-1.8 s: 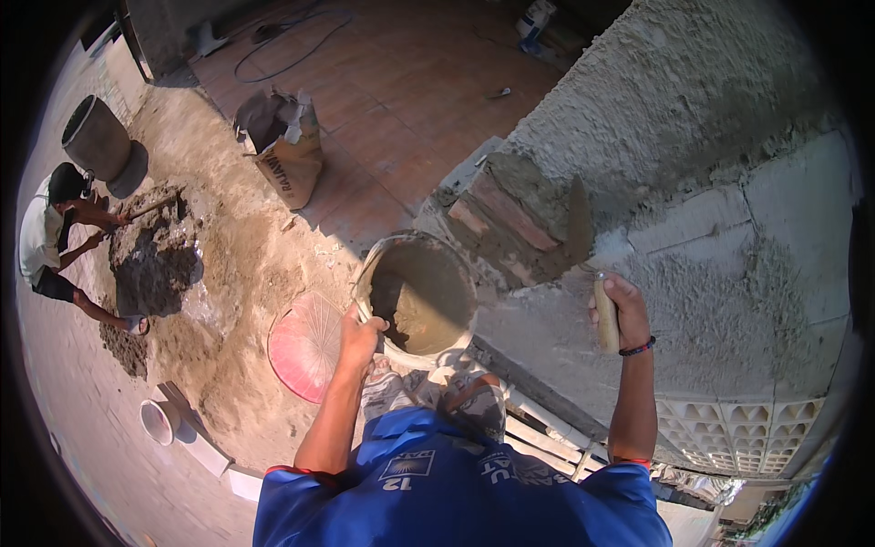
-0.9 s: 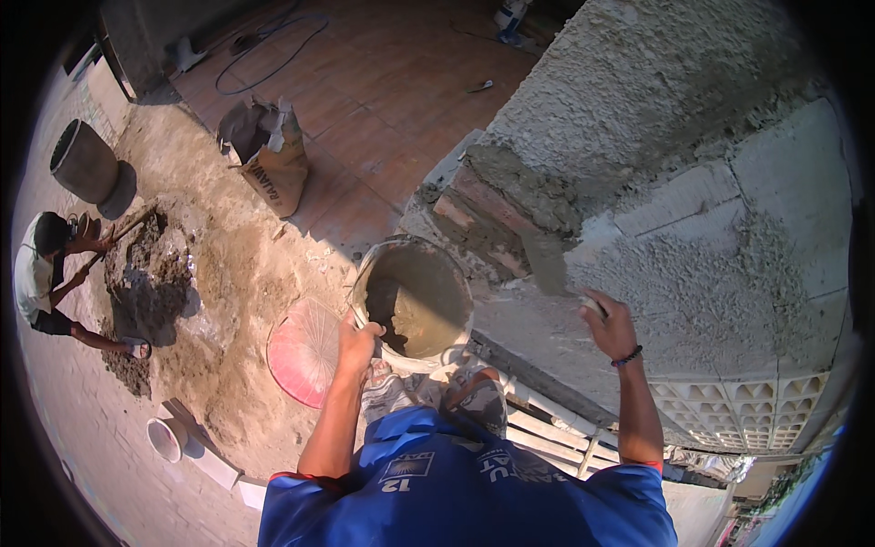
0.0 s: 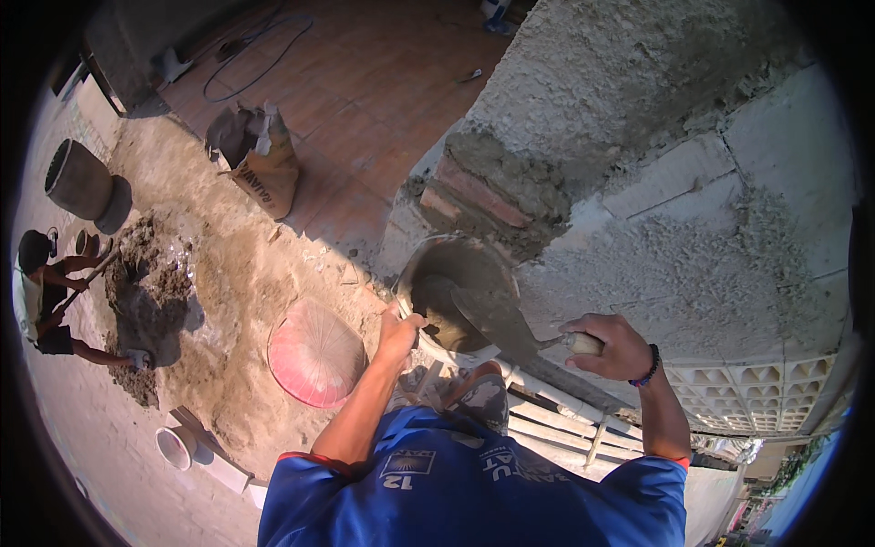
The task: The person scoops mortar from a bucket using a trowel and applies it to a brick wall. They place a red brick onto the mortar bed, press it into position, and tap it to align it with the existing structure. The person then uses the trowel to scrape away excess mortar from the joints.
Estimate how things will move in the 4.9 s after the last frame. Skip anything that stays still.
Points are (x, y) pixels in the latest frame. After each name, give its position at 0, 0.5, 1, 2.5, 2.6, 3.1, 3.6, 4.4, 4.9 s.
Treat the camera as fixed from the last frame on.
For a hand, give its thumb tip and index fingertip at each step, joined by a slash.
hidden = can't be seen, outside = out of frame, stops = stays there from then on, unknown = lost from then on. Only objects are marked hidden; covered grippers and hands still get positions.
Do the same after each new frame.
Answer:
white mortar bucket: (455, 295) (461, 292) (453, 294) (424, 304) (419, 305) (419, 324) (373, 317) (334, 289) (333, 292)
wooden-handled trowel: (520, 332) (583, 284) (558, 306) (580, 295) (583, 297) (480, 363) (344, 291) stops
red brick: hidden hidden hidden hidden hidden hidden hidden (402, 312) (431, 339)
left hand: (423, 322)/(418, 299) (424, 320)/(418, 296) (416, 321)/(411, 297) (390, 336)/(384, 311) (387, 338)/(380, 314) (415, 358)/(405, 346) (371, 358)/(363, 356) (333, 313)/(334, 312) (413, 341)/(407, 342)
right hand: (568, 362)/(563, 326) (603, 317)/(602, 299) (557, 346)/(568, 334) (570, 328)/(571, 321) (573, 332)/(573, 325) (487, 371)/(479, 375) (485, 364)/(483, 356) (402, 331)/(407, 309) (444, 352)/(453, 336)

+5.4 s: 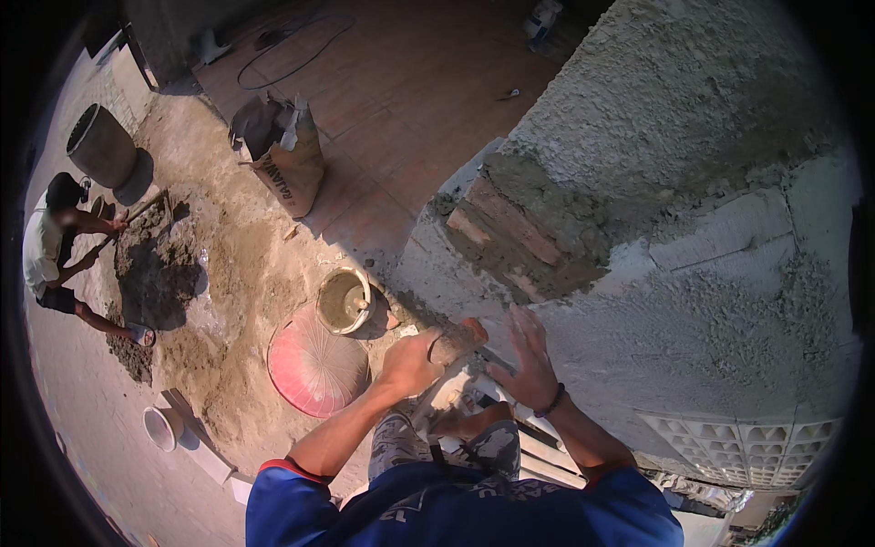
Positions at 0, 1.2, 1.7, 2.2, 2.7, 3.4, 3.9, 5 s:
red brick: (458, 341) (553, 160) (554, 159) (627, 138) (651, 158) (648, 159) (646, 160) (633, 164)
left hand: (441, 368)/(440, 332) (498, 181)/(489, 157) (502, 186)/(493, 153) (542, 208)/(545, 186) (550, 210)/(553, 188) (606, 252)/(607, 245) (553, 203)/(554, 185) (605, 251)/(607, 231)
right hand: (491, 367)/(507, 317) (581, 178)/(584, 136) (580, 172)/(587, 136) (660, 163)/(674, 130) (679, 182)/(694, 151) (678, 184)/(695, 152) (675, 182)/(694, 151) (661, 188)/(672, 157)

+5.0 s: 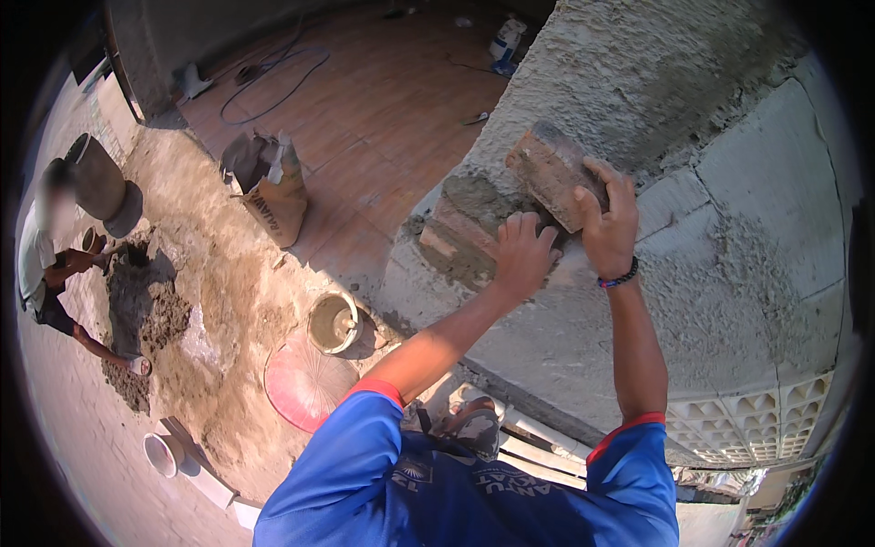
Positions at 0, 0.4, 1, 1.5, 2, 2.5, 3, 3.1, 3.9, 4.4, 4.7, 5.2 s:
red brick: (556, 174) (508, 176) (493, 180) (523, 154) (537, 164) (542, 168) (548, 168) (546, 169) (494, 189) (491, 180) stops
left hand: (553, 251)/(552, 233) (494, 240)/(485, 216) (474, 212)/(445, 190) (509, 233)/(503, 213) (524, 237)/(512, 226) (515, 237)/(504, 224) (553, 239)/(554, 229) (554, 242)/(556, 231) (501, 251)/(480, 226) (465, 191)/(444, 169) (467, 191)/(447, 169) (468, 190)/(451, 168)
right hand: (583, 189)/(589, 162) (533, 186)/(534, 161) (515, 189)/(515, 166) (552, 165)/(557, 143) (563, 174)/(571, 151) (569, 179)/(579, 155) (575, 180)/(583, 157) (571, 180)/(580, 159) (519, 196)/(522, 173) (514, 188)/(515, 163) (512, 188)/(513, 162) (521, 209)/(530, 171)

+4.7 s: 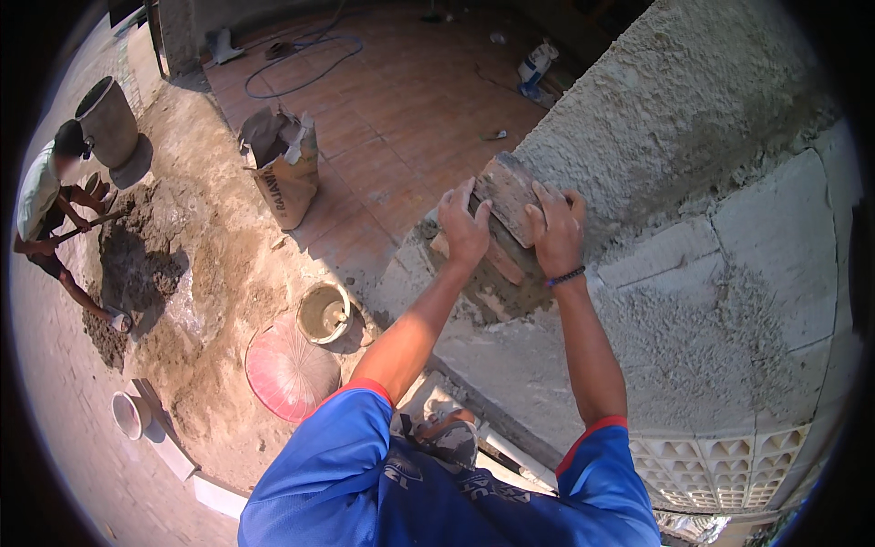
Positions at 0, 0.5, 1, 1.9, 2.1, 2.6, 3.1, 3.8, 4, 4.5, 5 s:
red brick: (511, 197) (516, 199) (521, 202) (523, 202) (522, 202) (521, 202) (526, 208) (535, 216) (536, 220) (538, 225) (534, 229)
left hand: (487, 204)/(471, 180) (489, 204)/(475, 179) (492, 201)/(484, 179) (488, 204)/(479, 179) (487, 205)/(479, 180) (482, 206)/(476, 183) (503, 211)/(508, 180) (520, 215)/(539, 190) (529, 226)/(549, 190) (536, 205)/(556, 190) (534, 218)/(554, 194)
right hand: (534, 208)/(538, 184) (538, 231)/(553, 195) (544, 227)/(558, 200) (546, 238)/(560, 204) (544, 239)/(560, 203) (543, 239)/(558, 204) (541, 245)/(555, 207) (465, 379)/(466, 366) (439, 408)/(444, 407) (359, 349)/(358, 333) (335, 319)/(336, 314)

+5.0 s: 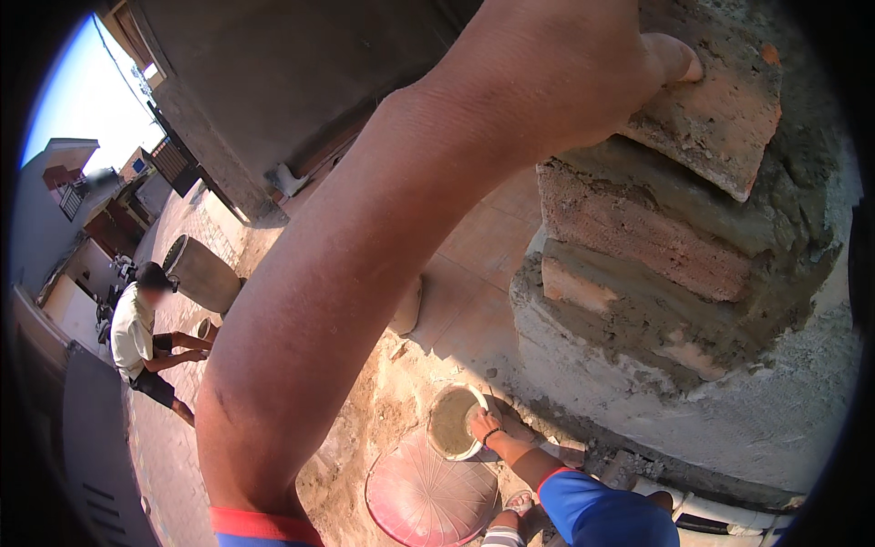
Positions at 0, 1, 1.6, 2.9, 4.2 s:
wooden-handled trowel: (473, 417) (688, 491) (811, 391) hidden hidden
red brick: (704, 109) (684, 119) (689, 128) (691, 124) (680, 121)
left hand: (684, 66)/outside (645, 130)/(651, 58) (656, 139)/(669, 60) (661, 125)/(659, 57) (649, 125)/(650, 58)
right hand: (474, 425)/(475, 419) outside/(713, 512) (793, 457)/(809, 383) unknown

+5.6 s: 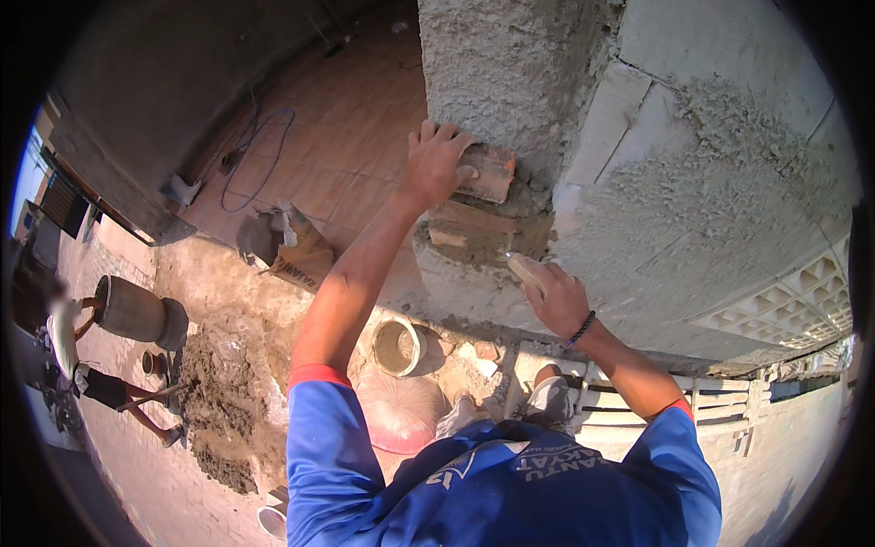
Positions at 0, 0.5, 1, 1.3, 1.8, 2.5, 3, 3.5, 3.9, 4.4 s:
wooden-handled trowel: (510, 256) (550, 257) (561, 269) (562, 256) (558, 241) (555, 238) (545, 265) (549, 244) (565, 269) (557, 275)
right hand: (531, 289)/(525, 260) (570, 289)/(563, 261) (584, 303)/(576, 282) (587, 290)/(577, 270) (588, 272)/(577, 249) (586, 266)/(574, 247) (574, 293)/(560, 270) (575, 278)/(564, 256) (586, 316)/(587, 292) (579, 325)/(581, 303)

